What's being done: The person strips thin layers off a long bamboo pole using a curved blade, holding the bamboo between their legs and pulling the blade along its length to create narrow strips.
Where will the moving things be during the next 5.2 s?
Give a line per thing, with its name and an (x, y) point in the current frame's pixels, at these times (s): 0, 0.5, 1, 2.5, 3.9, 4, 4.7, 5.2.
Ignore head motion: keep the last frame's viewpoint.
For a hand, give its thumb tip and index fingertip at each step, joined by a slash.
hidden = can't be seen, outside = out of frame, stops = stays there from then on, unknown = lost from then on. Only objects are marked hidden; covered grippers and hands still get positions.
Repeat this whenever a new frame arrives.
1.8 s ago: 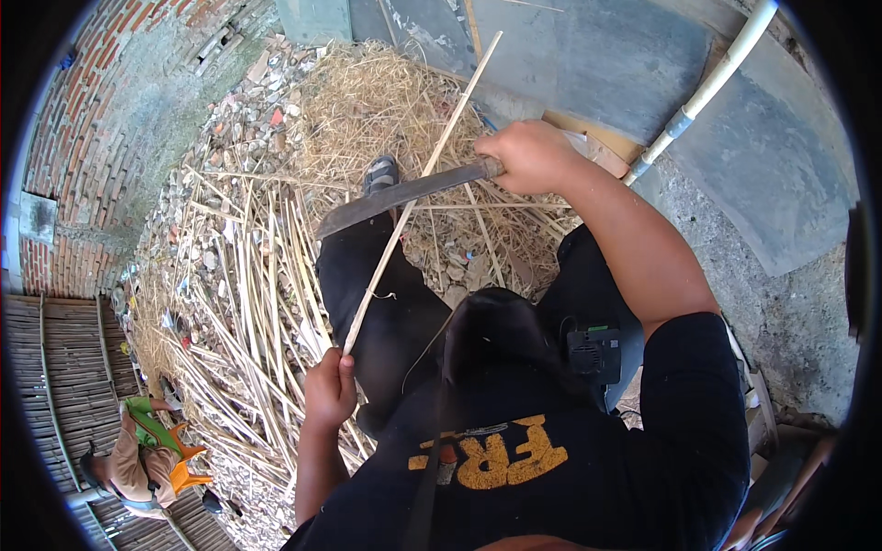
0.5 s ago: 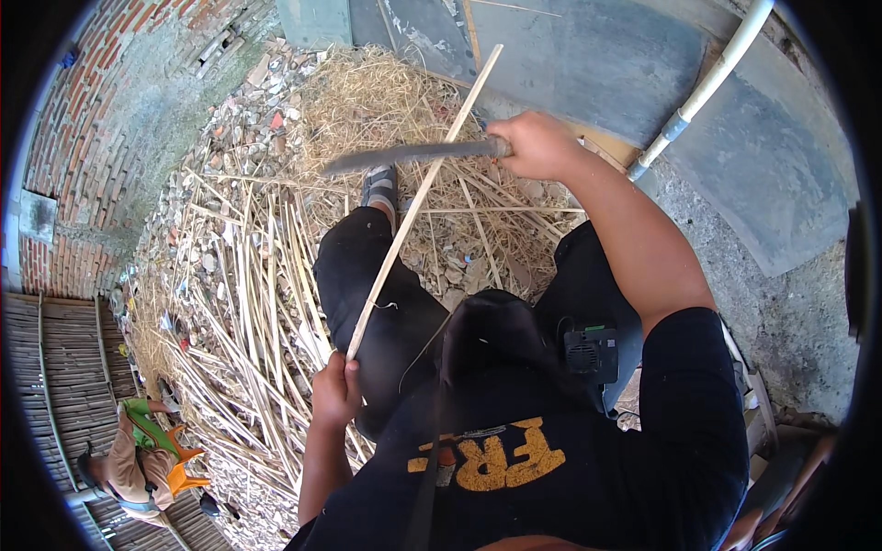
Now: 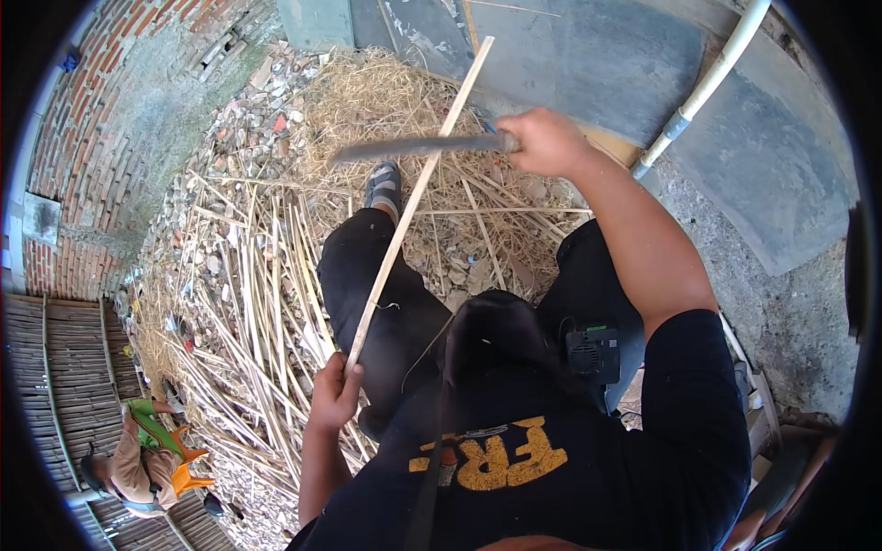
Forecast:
curved machete: (425, 145) (419, 166) (412, 177) (400, 179) (410, 201) (412, 191) (410, 140) (411, 172)
long bamboo strip: (416, 197) (413, 202) (417, 205) (412, 197) (435, 210) (434, 208) (428, 195) (432, 204)
left hand: (358, 365)/(353, 373) (353, 362)/(355, 376) (356, 360)/(356, 364) (356, 350)/(357, 361) stops
right hand: (515, 153)/(506, 137) (509, 165)/(501, 153) (507, 172)/(492, 156) (497, 171)/(490, 163) (501, 191)/(491, 180) (503, 183)/(493, 173) (497, 167)/(489, 143) (503, 169)/(494, 157)

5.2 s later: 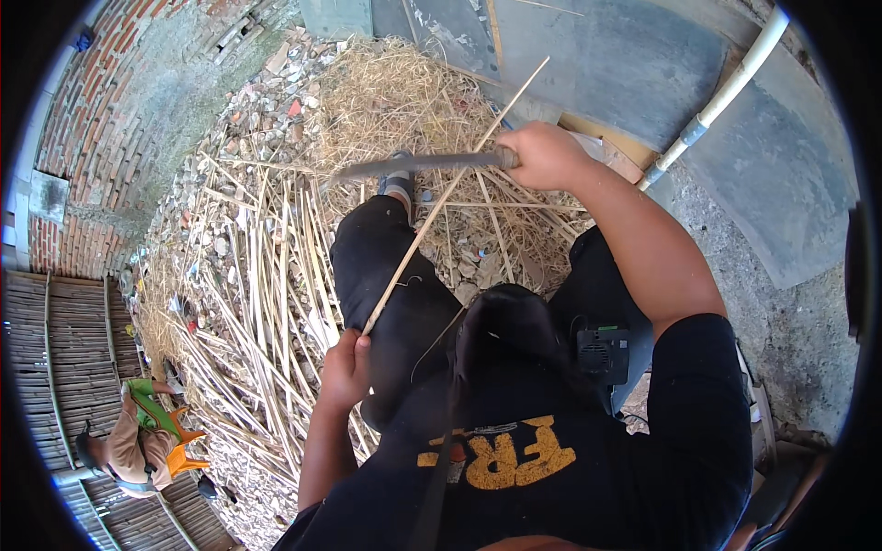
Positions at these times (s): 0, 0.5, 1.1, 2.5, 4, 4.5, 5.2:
curved machete: (427, 161) (423, 177) (454, 96) (493, 68) (444, 115) (446, 117) (438, 148)
right hand: (519, 163)/(511, 151) (517, 165)/(508, 154) (530, 143)/(527, 136) (560, 116)/(553, 105) (524, 145)/(520, 144) (532, 146)/(525, 140) (528, 154)/(518, 144)

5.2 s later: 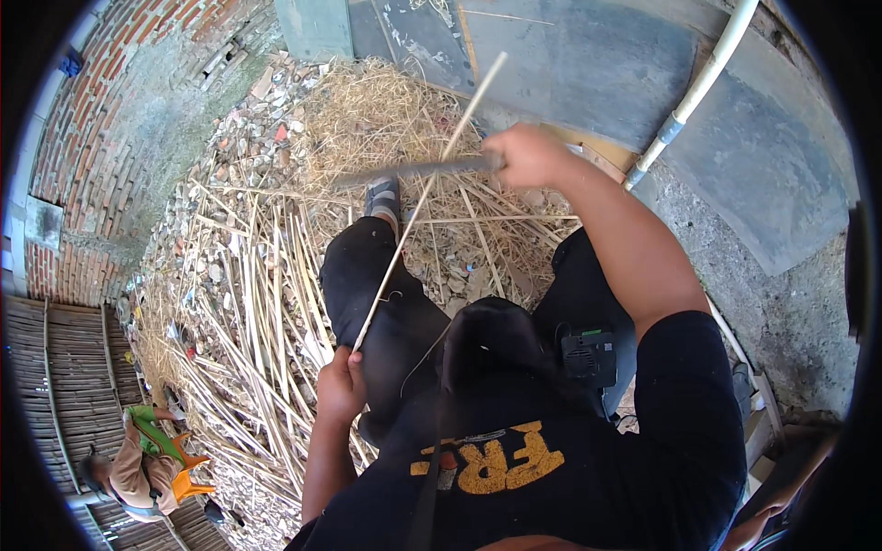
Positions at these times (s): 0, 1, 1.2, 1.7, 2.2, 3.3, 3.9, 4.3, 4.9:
curved machete: (418, 168) (453, 99) (418, 138) (408, 184) (452, 112) (391, 227) (406, 151) (405, 164) (402, 160)
long bamboo strip: (423, 198) (418, 202) (411, 203) (424, 207) (420, 222) (419, 185) (420, 183) (417, 180) (411, 179)
left hand: (355, 352)/(353, 366) (356, 354)/(354, 364) (354, 355)/(352, 367) (357, 354)/(353, 362) (356, 371)/(345, 371) (355, 358)/(352, 374) stops
right hand: (506, 168)/(495, 159) (507, 152)/(503, 141) (502, 164)/(497, 151) (501, 176)/(490, 165) (526, 142)/(524, 130) (481, 202)/(472, 191) (489, 184)/(486, 175) (488, 190)/(485, 183) (491, 177)/(483, 170)

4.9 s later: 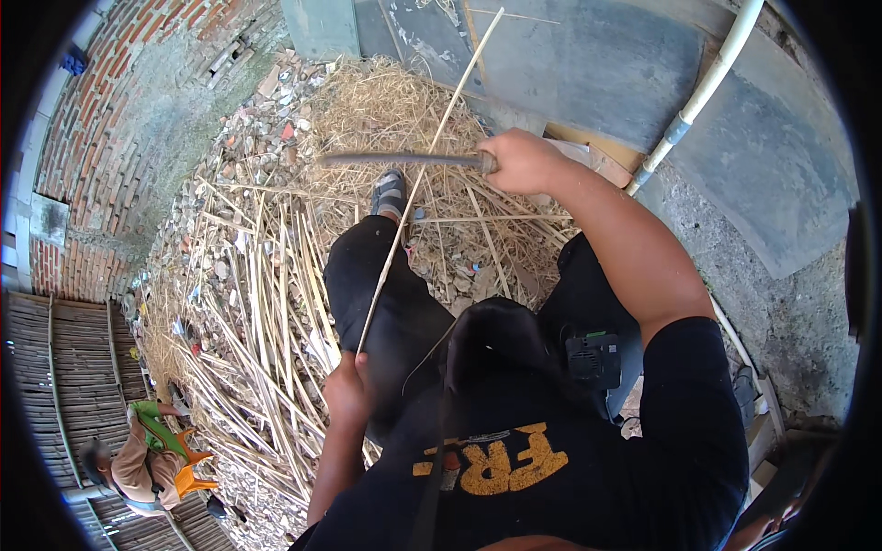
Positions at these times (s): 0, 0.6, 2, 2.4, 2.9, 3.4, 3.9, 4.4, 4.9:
curved machete: (409, 158) (403, 198) (402, 216) (417, 159) (399, 145) (418, 114) (408, 156) (404, 183) (404, 201)
long bamboo strip: (419, 178) (438, 194) (442, 181) (432, 175) (330, 167) (414, 128) (406, 187) (433, 194) (426, 193)
left hand: (363, 354)/(358, 365) (365, 353)/(358, 363) (364, 351)/(361, 364) (361, 348)/(359, 362) (293, 379)/(301, 395) (335, 327)/(337, 348) (347, 324)/(344, 350) (351, 354)/(354, 381) (353, 357)/(358, 385)
right hand: (498, 176)/(491, 169) (494, 192)/(490, 185) (495, 197)/(490, 190) (511, 173)/(503, 157) (499, 164)/(487, 142) (507, 157)/(497, 128) (499, 176)/(496, 158) (496, 188)/(488, 172) (492, 191)/(486, 179)

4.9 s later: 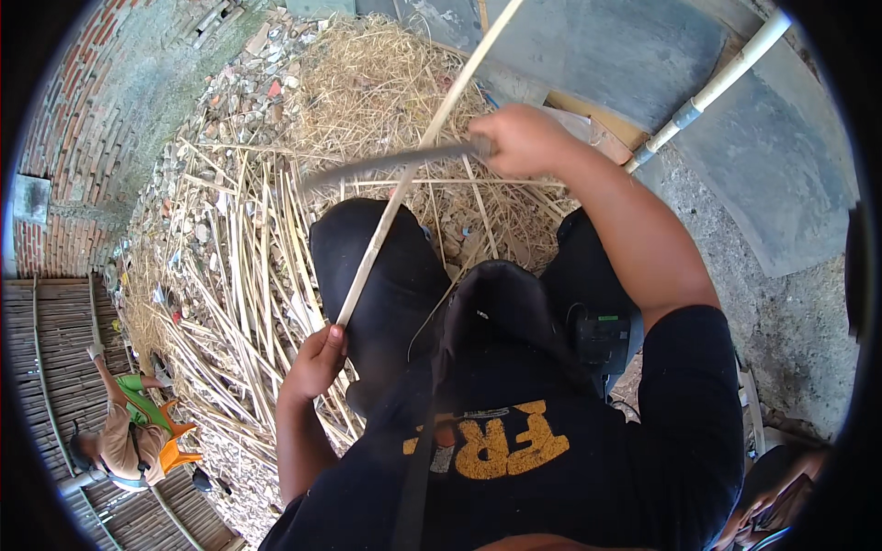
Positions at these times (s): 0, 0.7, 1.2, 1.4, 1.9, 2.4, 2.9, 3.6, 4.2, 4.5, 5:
curved machete: (397, 160) (409, 126) (481, 62) (489, 64) (491, 85) (492, 94) (474, 94) (474, 95) (491, 102) (488, 102) (482, 101)
long bamboo strip: (420, 153) (420, 156) (242, 273) hidden hidden hidden hidden hidden hidden hidden hidden
long bamboo strip: hidden hidden (300, 270) (300, 270) (300, 270) (312, 265) (310, 260) (333, 262) stops
left hand: (338, 325)/(343, 354) (328, 347)/(340, 369) (279, 385)/(268, 387) (315, 385)/(302, 387) (355, 365)/(340, 367) (357, 357)/(344, 360) (345, 356)/(340, 364) (325, 381)/(301, 388) (347, 344)/(328, 348) (345, 347)/(333, 348) (342, 351)/(334, 351)
right hand: (491, 154)/(486, 141) (505, 133)/(495, 116) (529, 103)/(541, 95) (536, 105)/(549, 99) (546, 125)/(554, 112) (537, 132)/(545, 114) (531, 132)/(541, 119) (531, 132)/(541, 117) (542, 138)/(554, 126) (541, 139)/(555, 130) (536, 137)/(546, 125)

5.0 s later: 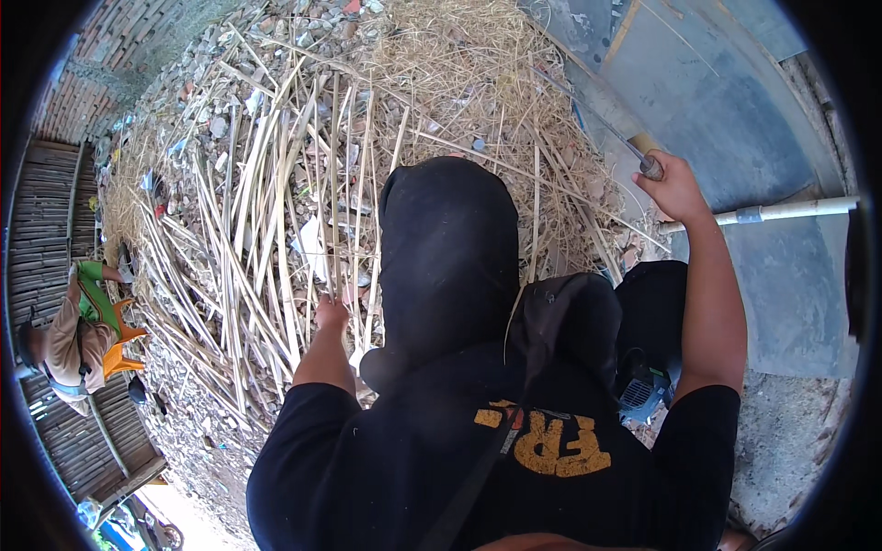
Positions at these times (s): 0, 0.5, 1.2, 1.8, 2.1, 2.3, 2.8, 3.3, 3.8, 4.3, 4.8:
curved machete: (604, 118) (598, 111) (601, 99) (603, 84) (586, 78) (575, 92) (569, 99) (555, 113) (580, 81) (524, 146) (511, 150)
long bamboo strip: (320, 190) (293, 190) (163, 59) (355, 32) (415, 81) (393, 88) (500, 89) (519, 132) (525, 133) (524, 133) (522, 141)
left hand: (336, 299)/(326, 296) (311, 307)/(306, 302) (258, 239)/(249, 240) (325, 264)/(327, 272) (359, 290)/(349, 283) (345, 289)/(340, 285) (356, 297)/(357, 306) (373, 325)/(366, 332) (370, 319)/(365, 322) (384, 310)/(371, 314) (391, 307)/(377, 315)
right hand: (638, 175)/(648, 168) (638, 171)/(649, 164) (639, 167)/(646, 154) (638, 159)/(644, 144) (625, 157)/(630, 138) (623, 165)/(629, 146) (624, 168)/(628, 150) (618, 174)/(623, 163) (623, 158)/(625, 141) (607, 188)/(609, 172) (594, 185)/(596, 170)

